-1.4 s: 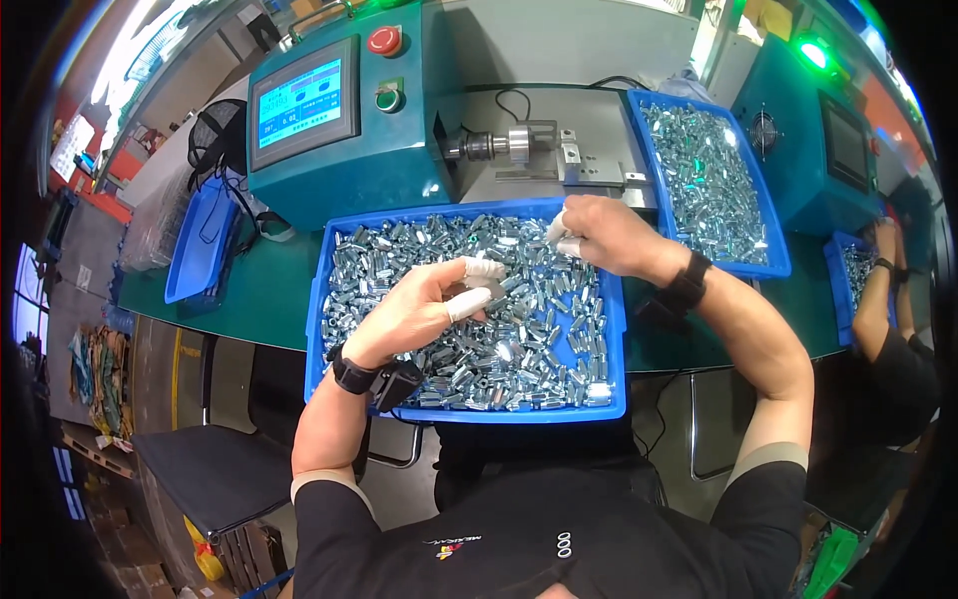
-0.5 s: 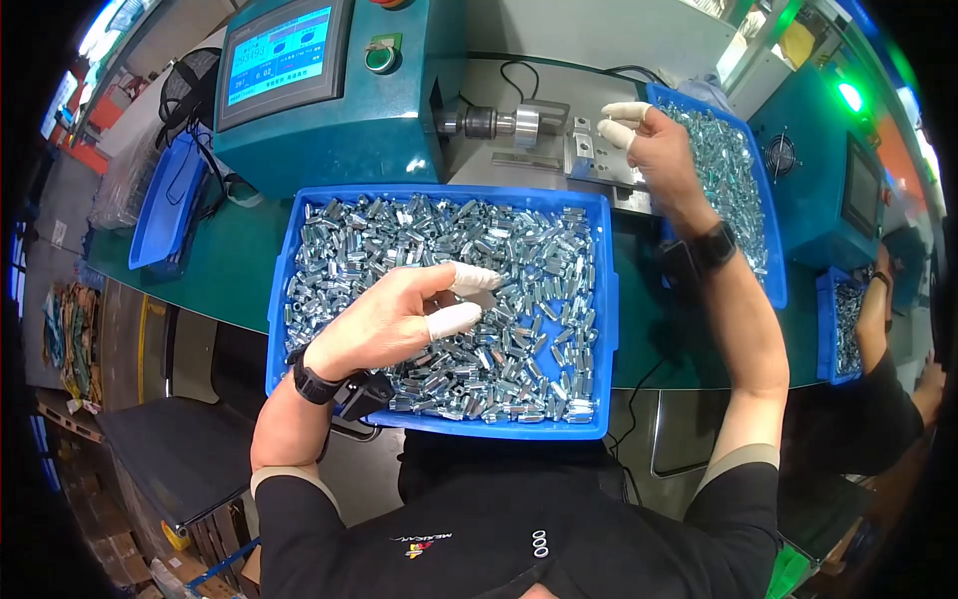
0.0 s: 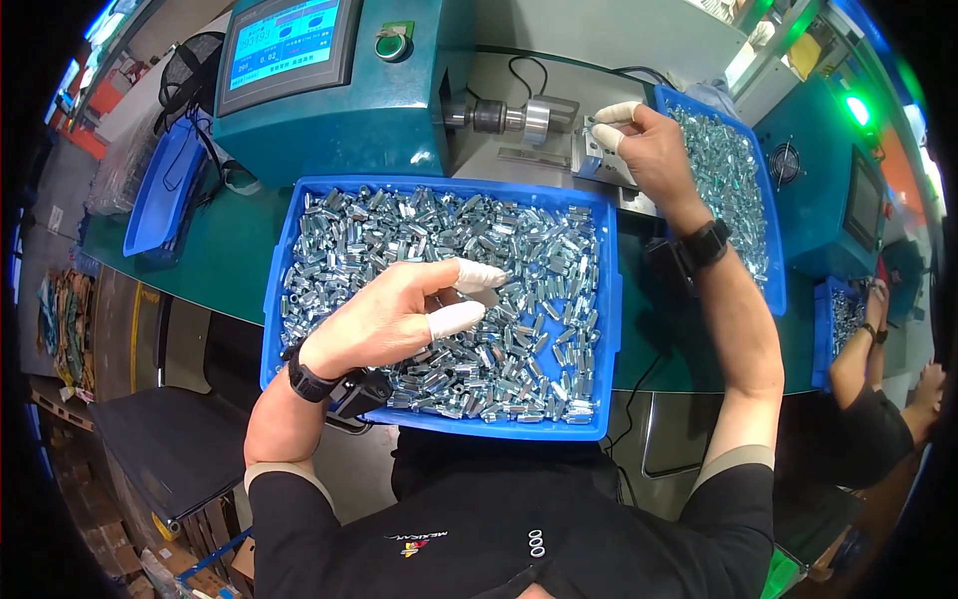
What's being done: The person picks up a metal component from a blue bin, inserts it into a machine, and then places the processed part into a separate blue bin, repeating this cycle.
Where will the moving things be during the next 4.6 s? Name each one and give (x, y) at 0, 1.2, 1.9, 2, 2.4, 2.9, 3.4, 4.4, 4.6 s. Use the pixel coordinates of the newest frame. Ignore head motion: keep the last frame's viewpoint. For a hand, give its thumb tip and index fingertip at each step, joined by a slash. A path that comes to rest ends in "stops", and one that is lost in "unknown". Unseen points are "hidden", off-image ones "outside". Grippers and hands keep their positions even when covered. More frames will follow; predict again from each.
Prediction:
sliding metal fixture block: (588, 151) (578, 147) (553, 140) (555, 141) (552, 138) (572, 145) (556, 126) (589, 151) (589, 151)
left hand: (476, 316)/(500, 277) (478, 317)/(503, 282) (475, 326)/(494, 293) (473, 323)/(492, 292) (468, 319)/(485, 292) (467, 316)/(487, 284) (464, 319)/(491, 289) (485, 319)/(511, 280) (490, 329)/(514, 289)
right hand: (597, 131)/(597, 120) (591, 167)/(588, 141) (571, 164)/(559, 135) (569, 166)/(558, 137) (566, 164)/(553, 139) (583, 144)/(574, 142) (573, 124)/(591, 107) (579, 238)/(576, 224) (587, 245)/(573, 230)

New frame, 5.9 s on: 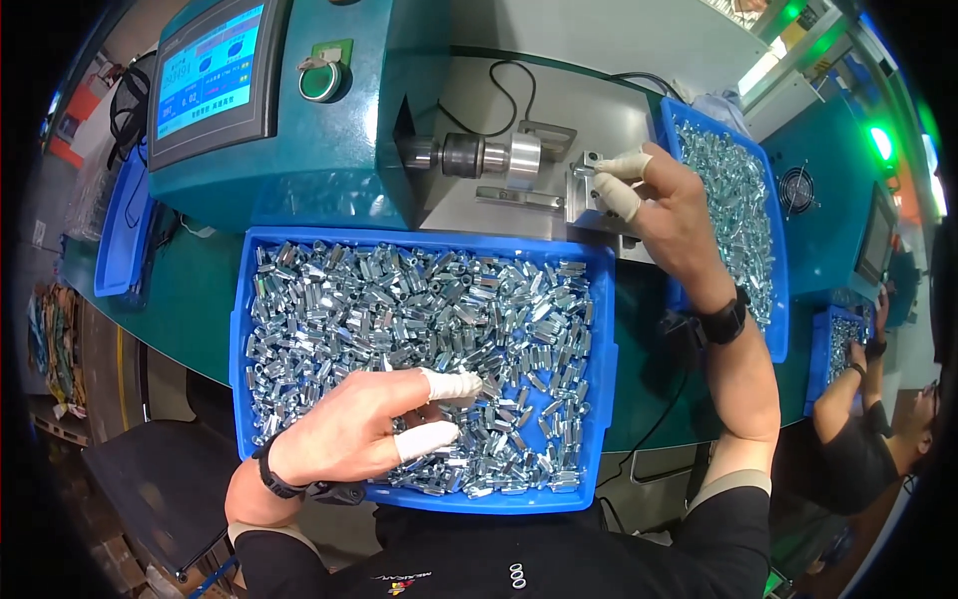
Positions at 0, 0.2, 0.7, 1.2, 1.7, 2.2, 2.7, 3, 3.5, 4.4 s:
sliding metal fixture block: (584, 193) (584, 193) (564, 186) (544, 182) (541, 182) (559, 186) (580, 202) (582, 193) stops
left hand: (452, 438)/(473, 386) (447, 448)/(472, 396) (445, 461)/(478, 401) (436, 449)/(471, 403) (426, 446)/(462, 400) (435, 434)/(468, 389) (451, 424)/(475, 381) (426, 412)/(452, 367) (384, 357)/(407, 321) (395, 372)/(418, 337)
right hand: (602, 189)/(600, 173) (603, 199)/(603, 178) (582, 233)/(574, 179) (563, 222)/(549, 173) (559, 227)/(545, 179) (571, 190)/(563, 168) (564, 160)/(585, 124) (679, 201)/(690, 167) (586, 300)/(582, 284) (597, 165)/(600, 153)

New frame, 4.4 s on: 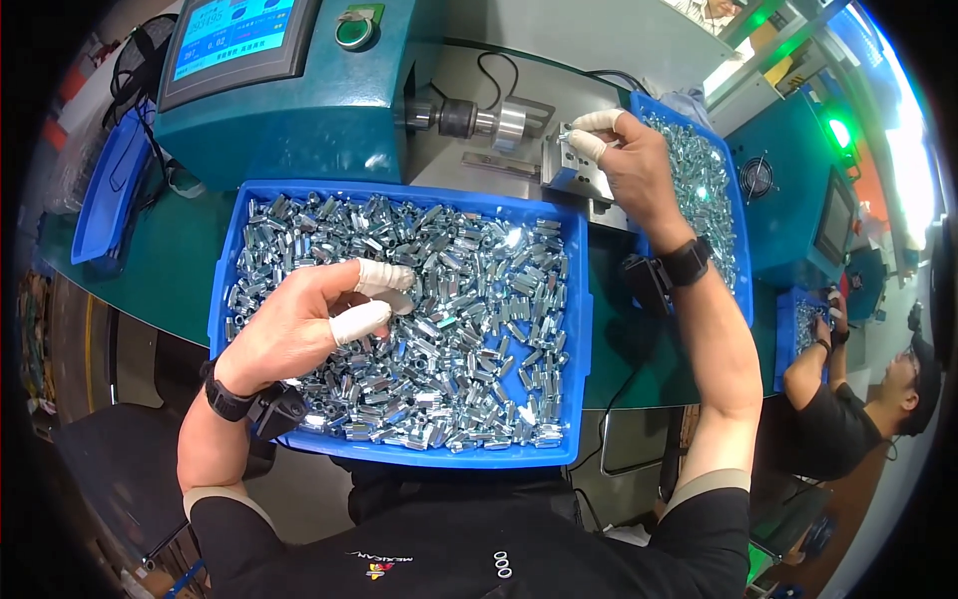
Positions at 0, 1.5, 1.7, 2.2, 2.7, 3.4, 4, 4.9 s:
sliding metal fixture block: (560, 159) (532, 147) (529, 146) (527, 146) (526, 146) (557, 164) stops
right hand: (573, 137)/(576, 129) (550, 172)/(541, 143) (547, 175)/(535, 147) (545, 182)/(533, 148) (544, 178)/(529, 148) (546, 132)/(568, 103) (702, 210)/(715, 198) (588, 170)/(582, 159)

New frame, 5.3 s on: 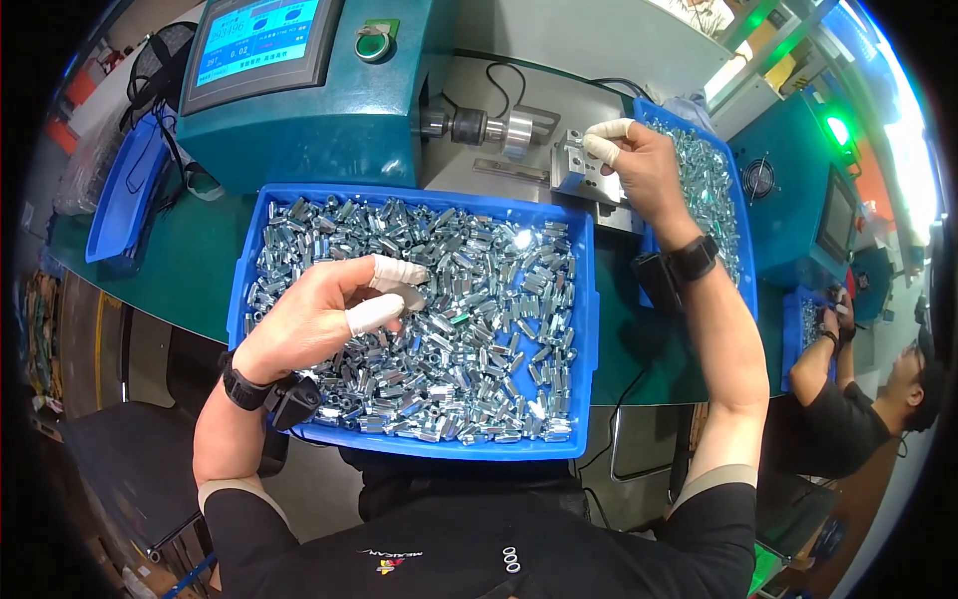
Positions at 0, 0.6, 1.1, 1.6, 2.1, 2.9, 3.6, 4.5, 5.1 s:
sliding metal fixture block: (569, 163) (569, 163) (569, 163) (567, 162) (552, 159) (531, 154) (568, 163) stops
left hand: (398, 303)/(419, 277) (399, 310)/(419, 281) (399, 311)/(418, 282) (400, 313)/(420, 284) (397, 315)/(420, 287) (381, 312)/(398, 284) (376, 306)/(398, 278) (386, 301)/(410, 272) (383, 306)/(408, 276)
right hand: (589, 140)/(587, 136) (590, 148)/(582, 137) (601, 159)/(575, 145) (588, 186)/(579, 159) (574, 181)/(561, 156) (554, 178)/(537, 148) (576, 146)/(569, 139) (684, 211)/(698, 185) (547, 254)/(544, 243)

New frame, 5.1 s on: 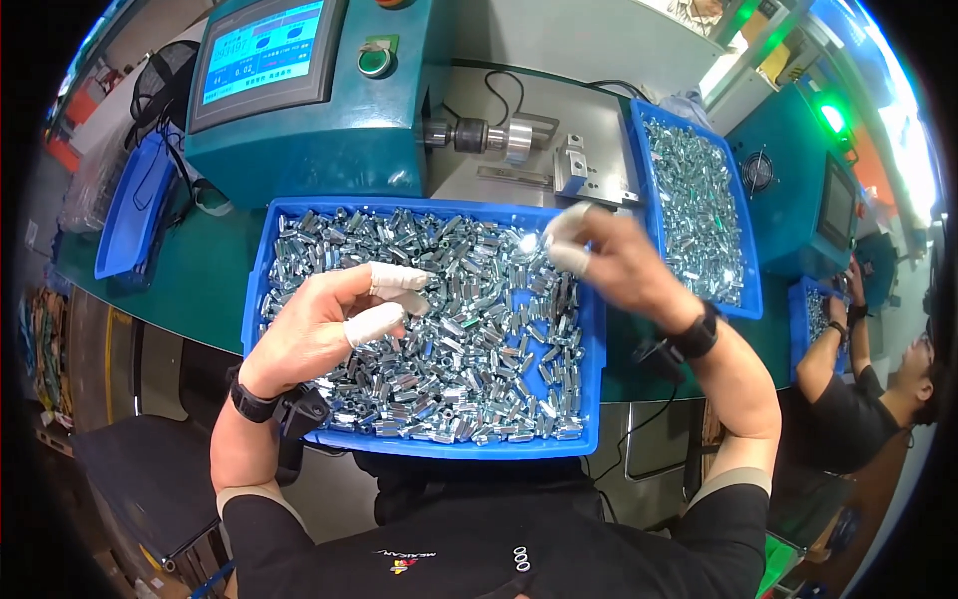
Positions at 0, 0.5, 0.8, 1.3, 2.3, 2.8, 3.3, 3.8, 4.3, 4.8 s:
sliding metal fixture block: (570, 166) (570, 166) (570, 166) (566, 166) (533, 160) (535, 161) (566, 170) stops
small silver metal fitting: (549, 240) (574, 144) (573, 144) hidden hidden hidden hidden hidden hidden hidden
left hand: (397, 311)/(420, 281) (399, 309)/(421, 278) (399, 313)/(420, 281) (405, 317)/(423, 285) (385, 314)/(402, 286) (385, 316)/(401, 283) (391, 307)/(412, 280) (396, 308)/(415, 274) (405, 299)/(421, 272) (430, 302)/(444, 274)
right hand: (553, 256)/(550, 245) (584, 152)/(585, 141) (583, 158)/(583, 142) (582, 183)/(575, 160) (558, 189)/(540, 159) (564, 173)/(549, 155) (560, 141)/(575, 116) (688, 204)/(704, 186) (566, 311)/(558, 303) (577, 318)/(571, 310)

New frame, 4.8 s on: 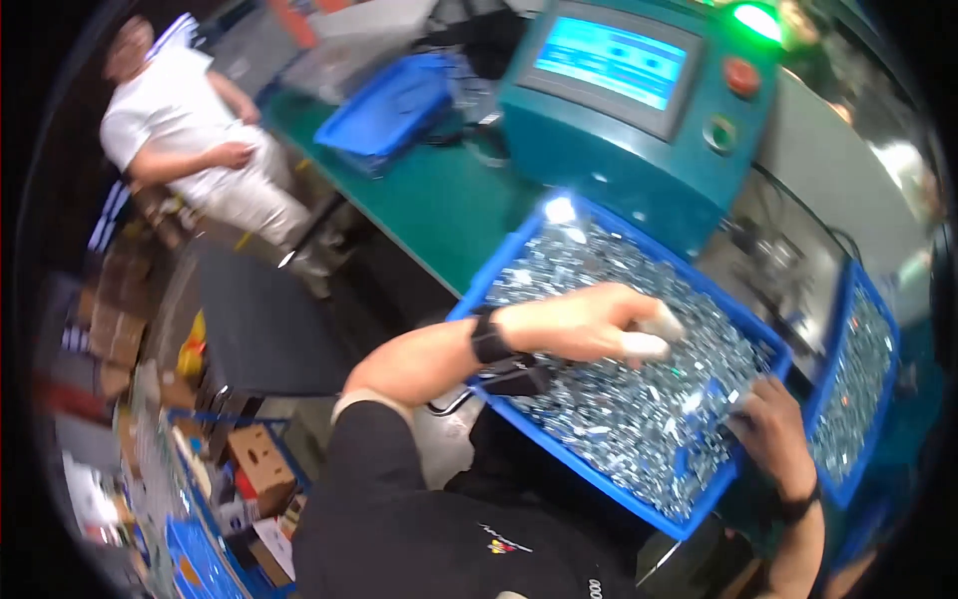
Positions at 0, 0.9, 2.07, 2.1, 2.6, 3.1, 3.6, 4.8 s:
sliding metal fixture block: (789, 296) (789, 296) (789, 296) (789, 296) (790, 295) (771, 275) (767, 275) (794, 306)
right hand: (734, 424)/(736, 415) (810, 296)/(812, 285) (814, 312)/(810, 281) (814, 312)/(811, 280) (799, 324)/(798, 294) (788, 308)/(780, 277) (783, 307)/(776, 275) (799, 279)/(818, 262)

